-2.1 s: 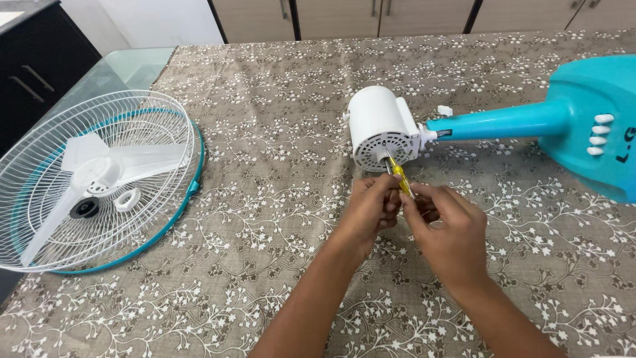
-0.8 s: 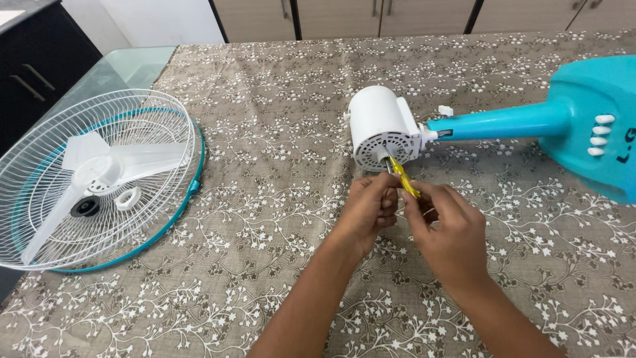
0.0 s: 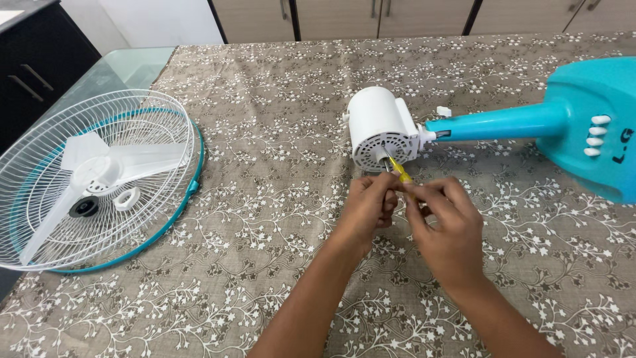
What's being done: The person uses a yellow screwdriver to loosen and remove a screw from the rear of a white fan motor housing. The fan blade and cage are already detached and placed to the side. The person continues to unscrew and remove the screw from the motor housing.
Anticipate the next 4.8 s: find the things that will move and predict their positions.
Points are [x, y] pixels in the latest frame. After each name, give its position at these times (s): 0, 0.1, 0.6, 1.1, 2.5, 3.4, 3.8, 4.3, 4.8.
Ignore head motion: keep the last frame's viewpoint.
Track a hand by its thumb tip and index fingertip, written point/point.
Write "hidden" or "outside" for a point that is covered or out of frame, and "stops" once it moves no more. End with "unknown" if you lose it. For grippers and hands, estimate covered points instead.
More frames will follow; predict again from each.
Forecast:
yellow screwdriver: [400, 172] [399, 180] [409, 171] [423, 136] [401, 118] [412, 161] [408, 162] [410, 161] [405, 165]
left hand: [396, 177]/[401, 192] [399, 173]/[398, 196] [393, 167]/[404, 183] [400, 179]/[384, 170] [397, 182]/[379, 155] stops
right hand: [409, 201]/[407, 185] [415, 202]/[405, 190] [424, 188]/[427, 172] [440, 131]/[444, 121] [402, 98]/[415, 93] [398, 164]/[391, 148] [396, 169]/[389, 152] stops

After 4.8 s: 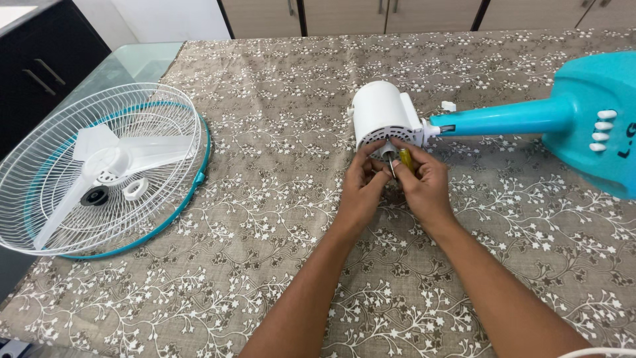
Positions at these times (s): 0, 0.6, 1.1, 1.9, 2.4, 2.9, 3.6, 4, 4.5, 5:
yellow screwdriver: [405, 158] [407, 157] [406, 158] [405, 166] [365, 205] [331, 232] [329, 234] [332, 215] [446, 183] [426, 173]
small dark screw: hidden hidden [384, 150] [383, 156] [277, 150] [252, 173] [249, 172] [256, 173] [265, 175] [265, 175]
left hand: [388, 173]/[383, 147] [387, 172]/[383, 146] [383, 159]/[382, 151] [380, 161]/[376, 161] [274, 156]/[274, 149] [246, 174]/[246, 168] [245, 176]/[246, 171] [257, 159]/[253, 143] [400, 189]/[401, 124] [400, 167]/[378, 109]
right hand: [395, 163]/[391, 142] [395, 163]/[389, 146] [393, 164]/[388, 146] [392, 169]/[386, 161] [350, 203]/[340, 196] [322, 241]/[308, 226] [322, 240]/[309, 229] [321, 224]/[319, 213] [432, 182]/[430, 186] [431, 187]/[431, 168]

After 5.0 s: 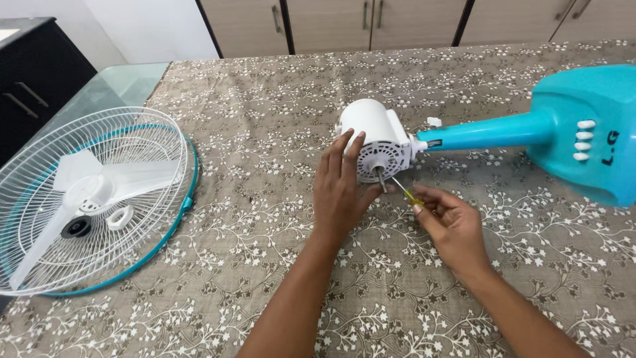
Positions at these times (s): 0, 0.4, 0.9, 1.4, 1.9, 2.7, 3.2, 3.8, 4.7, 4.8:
yellow screwdriver: [410, 196] [402, 182] [416, 183] [416, 185] [412, 175] [408, 183] [409, 193] [428, 196] [396, 203] [398, 204]
left hand: [384, 191]/[357, 135] [379, 179]/[341, 133] [387, 187]/[351, 133] [373, 184]/[362, 135] [374, 181]/[362, 139] [362, 179]/[360, 146] [389, 185]/[384, 188] [387, 181]/[386, 181] stops
right hand: [416, 210]/[415, 191] [411, 190]/[405, 196] [409, 188]/[407, 176] [411, 187]/[406, 179] [423, 193]/[412, 170] [417, 204]/[403, 182] [419, 202]/[408, 183] [422, 202]/[410, 193] [407, 227]/[399, 207] [407, 224]/[401, 212]

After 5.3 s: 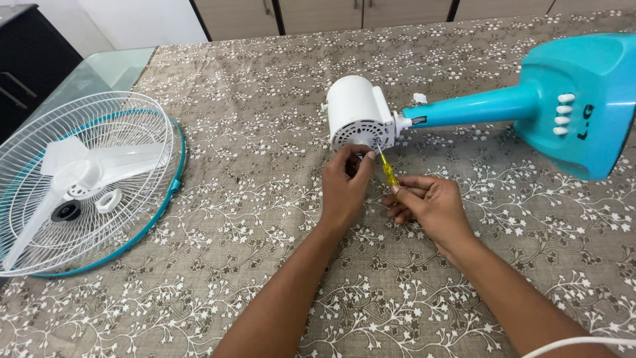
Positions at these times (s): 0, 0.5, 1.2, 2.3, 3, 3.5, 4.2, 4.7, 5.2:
yellow screwdriver: [389, 173] [387, 172] [394, 178] [389, 175] [392, 181] [399, 179] [403, 175] [396, 175] [391, 172]
left hand: [371, 155]/[370, 155] [372, 170]/[381, 184] [392, 166]/[392, 178] [383, 171]/[398, 179] [389, 165]/[393, 177] [391, 165]/[388, 179] [390, 163]/[394, 177] [387, 168]/[405, 170] [383, 156]/[382, 173]
right hand: [398, 191]/[393, 182] [398, 193]/[393, 182] [396, 194]/[398, 178] [396, 198]/[406, 211] [393, 199]/[408, 192] [404, 196]/[411, 193] [408, 191]/[415, 183] [399, 191]/[406, 183] [391, 189]/[394, 179]

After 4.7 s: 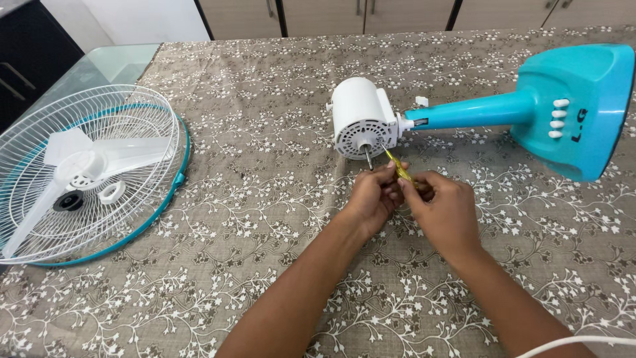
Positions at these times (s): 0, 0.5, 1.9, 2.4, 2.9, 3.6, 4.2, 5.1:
left hand: [391, 163]/[408, 165] [388, 151]/[387, 167] [388, 151]/[392, 164] [390, 150]/[394, 162] [386, 154]/[400, 161] [385, 157]/[400, 160] [387, 156]/[398, 153] [389, 150]/[394, 154]
right hand: [403, 184]/[409, 177] [396, 182]/[399, 172] [388, 188]/[392, 166] [410, 185]/[401, 177] [405, 182]/[408, 171] [400, 181]/[403, 173] [405, 177]/[410, 166] [404, 179]/[399, 172]

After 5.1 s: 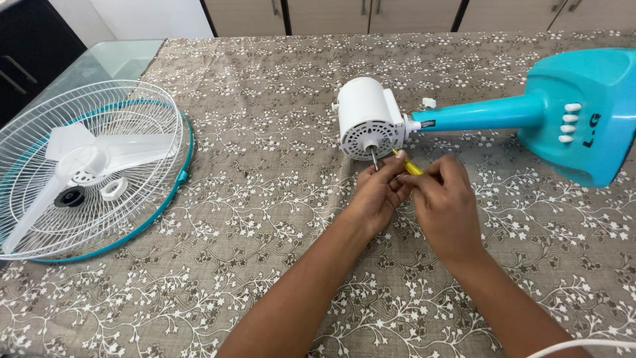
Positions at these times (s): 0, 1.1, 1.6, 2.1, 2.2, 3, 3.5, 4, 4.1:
right hand: [414, 185]/[410, 178] [415, 184]/[419, 169] [423, 185]/[426, 173] [422, 184]/[426, 180] [422, 185]/[426, 179] [421, 184]/[423, 183] stops

